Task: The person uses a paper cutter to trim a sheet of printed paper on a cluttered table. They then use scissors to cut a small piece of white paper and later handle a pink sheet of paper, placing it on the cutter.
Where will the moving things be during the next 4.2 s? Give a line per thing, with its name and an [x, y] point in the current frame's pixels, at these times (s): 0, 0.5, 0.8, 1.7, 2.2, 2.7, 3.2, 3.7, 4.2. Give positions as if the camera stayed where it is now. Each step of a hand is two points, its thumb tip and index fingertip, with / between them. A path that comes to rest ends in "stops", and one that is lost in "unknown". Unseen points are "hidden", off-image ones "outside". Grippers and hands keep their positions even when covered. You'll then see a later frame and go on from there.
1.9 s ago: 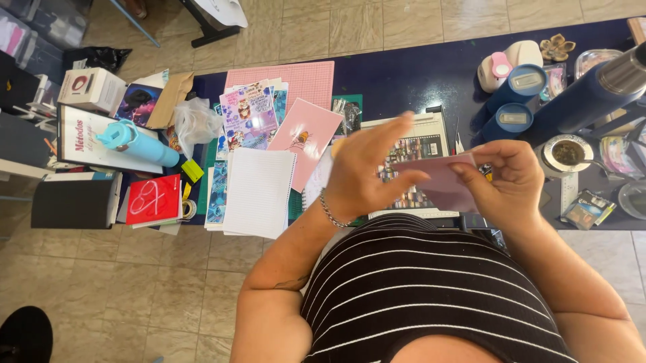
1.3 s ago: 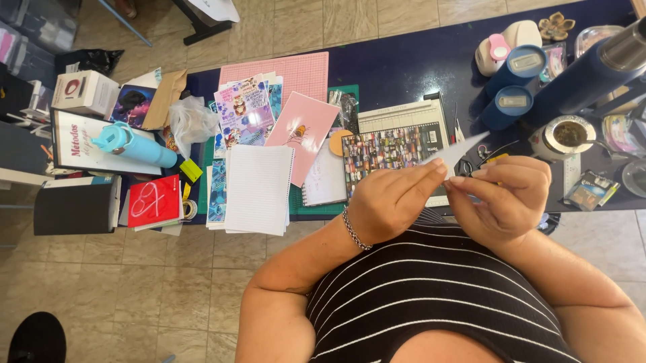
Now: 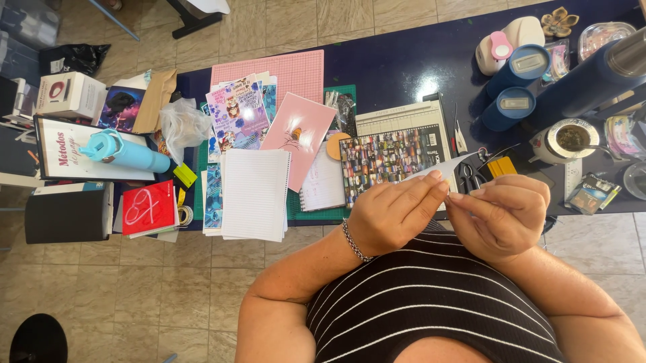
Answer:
pink adhesive paper strip: [440, 171] [444, 166] [444, 170] [444, 173] [444, 175] [443, 176] [434, 178] [441, 204] [441, 205]
left hand: [437, 200]/[446, 186] [439, 198]/[447, 187] [438, 200]/[448, 188] [438, 206]/[448, 195] [438, 208]/[446, 197] [438, 209]/[444, 199] [436, 209]/[443, 196] stops

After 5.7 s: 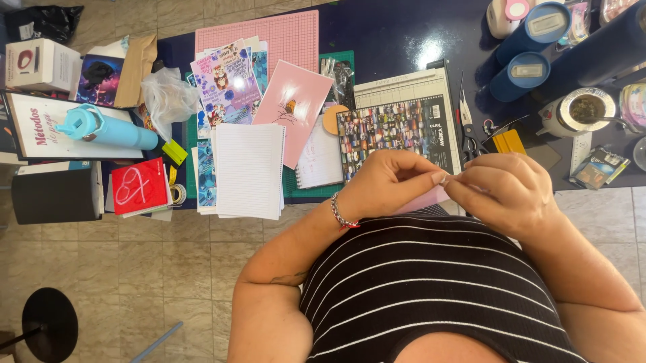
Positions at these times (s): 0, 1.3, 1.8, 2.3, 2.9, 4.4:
pink adhesive paper strip: [426, 198] hidden hidden [458, 106] [399, 144] [403, 134]
curled white backing paper: hidden [338, 141] [254, 135] stops
left hand: [441, 178]/[446, 180] [301, 161]/[296, 152] [366, 177]/[360, 130] [361, 146]/[358, 146] [337, 152]/[334, 152] [338, 128]/[338, 132]

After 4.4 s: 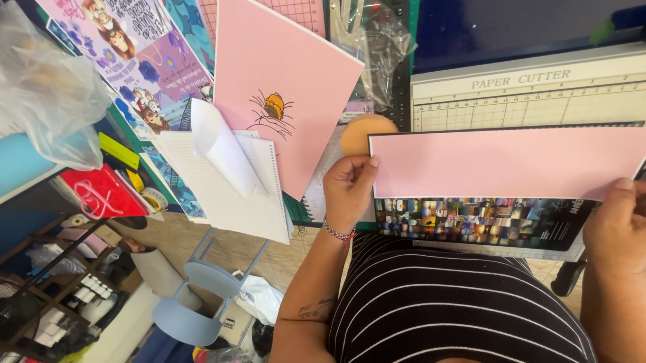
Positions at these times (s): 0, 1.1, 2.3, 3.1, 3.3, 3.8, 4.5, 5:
pink adhesive paper strip: [505, 163] [503, 163] [508, 168] [507, 163] [508, 164] [517, 166] [521, 163] [507, 167]
left hand: [376, 161]/[376, 166] [374, 160]/[375, 164] [380, 171]/[379, 171] [381, 166]/[381, 167] [383, 166]/[382, 168] [388, 163]/[388, 168] [391, 158]/[391, 163] [387, 164]/[385, 165]
right hand: [631, 183]/[623, 184] [627, 185]/[625, 189] [637, 192]/[638, 208] [631, 187]/[631, 201] [632, 188]/[629, 202] [641, 189]/[640, 195] outside/[639, 186] [640, 189]/[639, 198]

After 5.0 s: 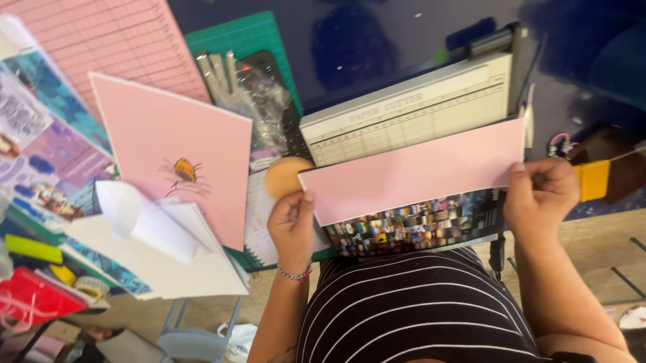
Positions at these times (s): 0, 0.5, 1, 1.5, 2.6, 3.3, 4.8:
pink adhesive paper strip: [414, 172] [411, 171] [410, 171] [408, 169] [407, 169] [415, 168] [403, 183]
right hand: [522, 165]/[523, 173] [518, 163]/[519, 172] [513, 162]/[517, 172] [511, 162]/[517, 174] [509, 159]/[514, 166] [514, 160]/[535, 153] [411, 202]/[460, 147]

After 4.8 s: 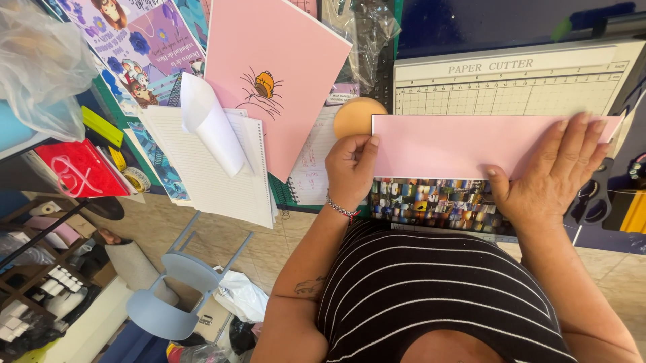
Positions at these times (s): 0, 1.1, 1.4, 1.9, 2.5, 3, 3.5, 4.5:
pink adhesive paper strip: [487, 146] [486, 149] [488, 149] [488, 145] [493, 168] [488, 164] [494, 160] [498, 259]
photo collage notebook cover: [464, 190] [464, 190] [464, 190] [464, 190] [464, 190] [462, 194] [477, 191] [490, 212]
left hand: [376, 139]/[376, 146] [375, 140]/[373, 151] [370, 143]/[366, 147] [521, 194]/[524, 126] [398, 169]/[363, 133] [396, 168]/[386, 145] [374, 155]/[379, 140] [401, 236]/[396, 208]
right hand: [486, 170]/[564, 124] [482, 175]/[562, 125] [476, 171]/[564, 126] [505, 159]/[566, 121] [517, 187]/[574, 142] [499, 180]/[544, 128] [417, 182]/[432, 142] [395, 272]/[399, 266]

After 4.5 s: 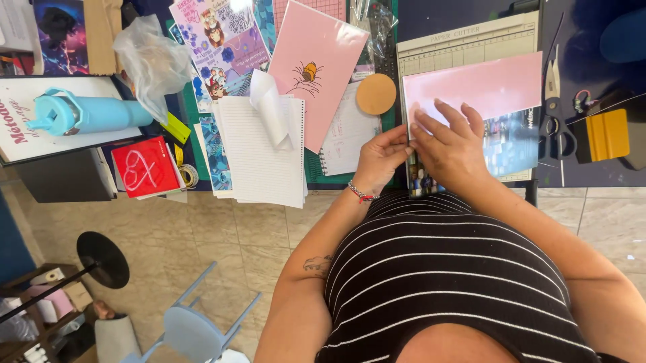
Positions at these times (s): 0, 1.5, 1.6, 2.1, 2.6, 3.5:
pink adhesive paper strip: [472, 91] [474, 118] [473, 117] [481, 111] [487, 101] [554, 113]
photo collage notebook cover: [476, 136] [447, 161] [445, 158] [448, 149] [442, 139] [421, 136]
left hand: [412, 152]/[405, 126] [395, 144]/[397, 131] [394, 143]/[396, 130] [390, 137]/[391, 125] [385, 133]/[382, 122] [353, 126]/[347, 118]
right hand: [409, 137]/[412, 127] [449, 121]/[448, 121] [452, 118]/[448, 117] [482, 103]/[477, 103] [522, 104]/[518, 103] [643, 129]/[644, 125]

